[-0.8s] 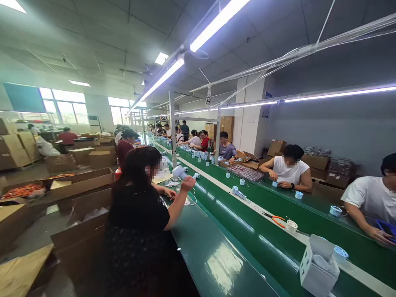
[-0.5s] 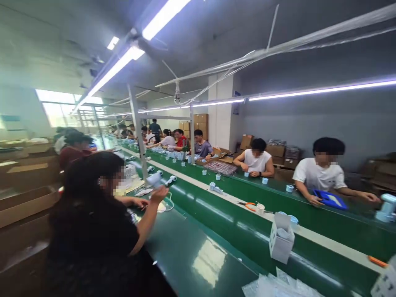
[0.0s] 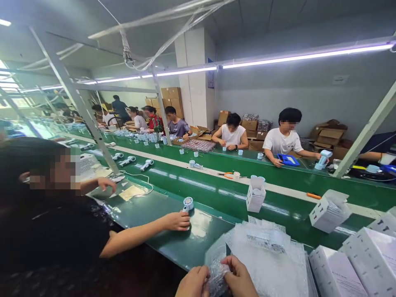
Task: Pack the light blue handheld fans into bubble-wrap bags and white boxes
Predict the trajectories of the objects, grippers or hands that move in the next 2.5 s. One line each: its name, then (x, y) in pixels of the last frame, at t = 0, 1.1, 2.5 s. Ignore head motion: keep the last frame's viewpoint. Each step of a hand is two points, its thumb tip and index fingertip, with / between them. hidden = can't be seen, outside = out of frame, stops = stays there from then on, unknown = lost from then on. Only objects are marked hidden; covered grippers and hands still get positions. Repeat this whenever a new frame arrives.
light blue handheld fan: (187, 207) (190, 228) (228, 272)
bubble-wrap bag: (217, 268) (204, 237) (199, 220)
left hand: (201, 292)/(209, 286) (178, 240)/(181, 236) (208, 250)/(211, 257)
right hand: (223, 274)/(221, 267) (209, 218)/(210, 220) (214, 263)/(222, 239)

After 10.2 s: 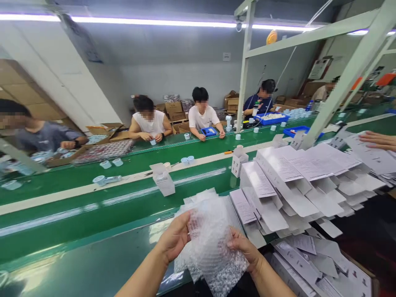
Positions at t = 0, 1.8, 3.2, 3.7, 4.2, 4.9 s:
bubble-wrap bag: (213, 243) (121, 288) hidden hidden outside outside
light blue handheld fan: hidden hidden hidden hidden outside (96, 280)
left hand: (191, 210)/(199, 213) (141, 289)/outside unknown
right hand: (230, 247)/(228, 240) (173, 265)/(180, 274) unknown

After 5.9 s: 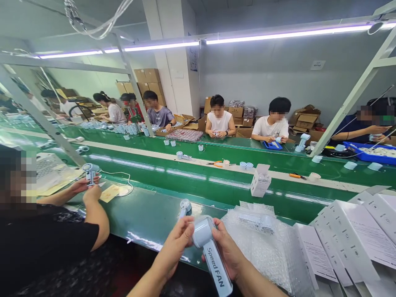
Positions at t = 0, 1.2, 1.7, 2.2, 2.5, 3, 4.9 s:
bubble-wrap bag: hidden (198, 230) (201, 227) (197, 240) (208, 242) (212, 243) hidden
light blue handheld fan: (210, 252) (239, 289) (239, 283) (241, 295) (244, 280) (252, 282) hidden
white box: (314, 257) (314, 257) (314, 257) (314, 257) (314, 257) (314, 257) (324, 251)
left hand: (196, 233)/(198, 229) (222, 267)/(234, 265) (223, 264)/(233, 266) (228, 273)/(235, 275) (227, 283)/(240, 275) (229, 290)/(244, 287) unknown
right hand: (212, 229)/(210, 225) (224, 268)/(227, 238) (232, 256)/(230, 252) (234, 260)/(234, 261) (240, 258)/(238, 261) (248, 255)/(242, 251) (318, 269)/(309, 259)

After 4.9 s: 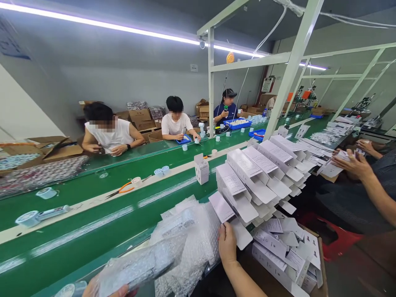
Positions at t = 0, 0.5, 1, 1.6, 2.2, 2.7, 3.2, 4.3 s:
white box: (224, 210) (196, 213) outside outside outside (104, 209) (124, 203) (124, 203)
light blue handheld fan: (67, 291) (67, 291) (67, 291) (67, 291) (67, 291) outside (112, 270) (259, 260)
right hand: (223, 227)/(220, 223) (195, 232)/(198, 233) outside outside outside/(103, 275) (106, 210)/(108, 201) (109, 254)/(113, 255) (260, 255)/(251, 253)

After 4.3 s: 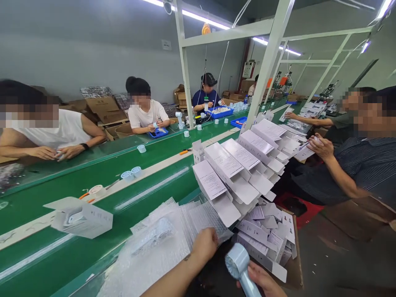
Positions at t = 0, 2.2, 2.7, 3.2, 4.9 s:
bubble-wrap bag: (202, 223) hidden hidden outside hidden
white box: (210, 183) (178, 202) (40, 285) outside outside
right hand: (243, 265)/(234, 260) (163, 288)/(141, 283) outside outside outside

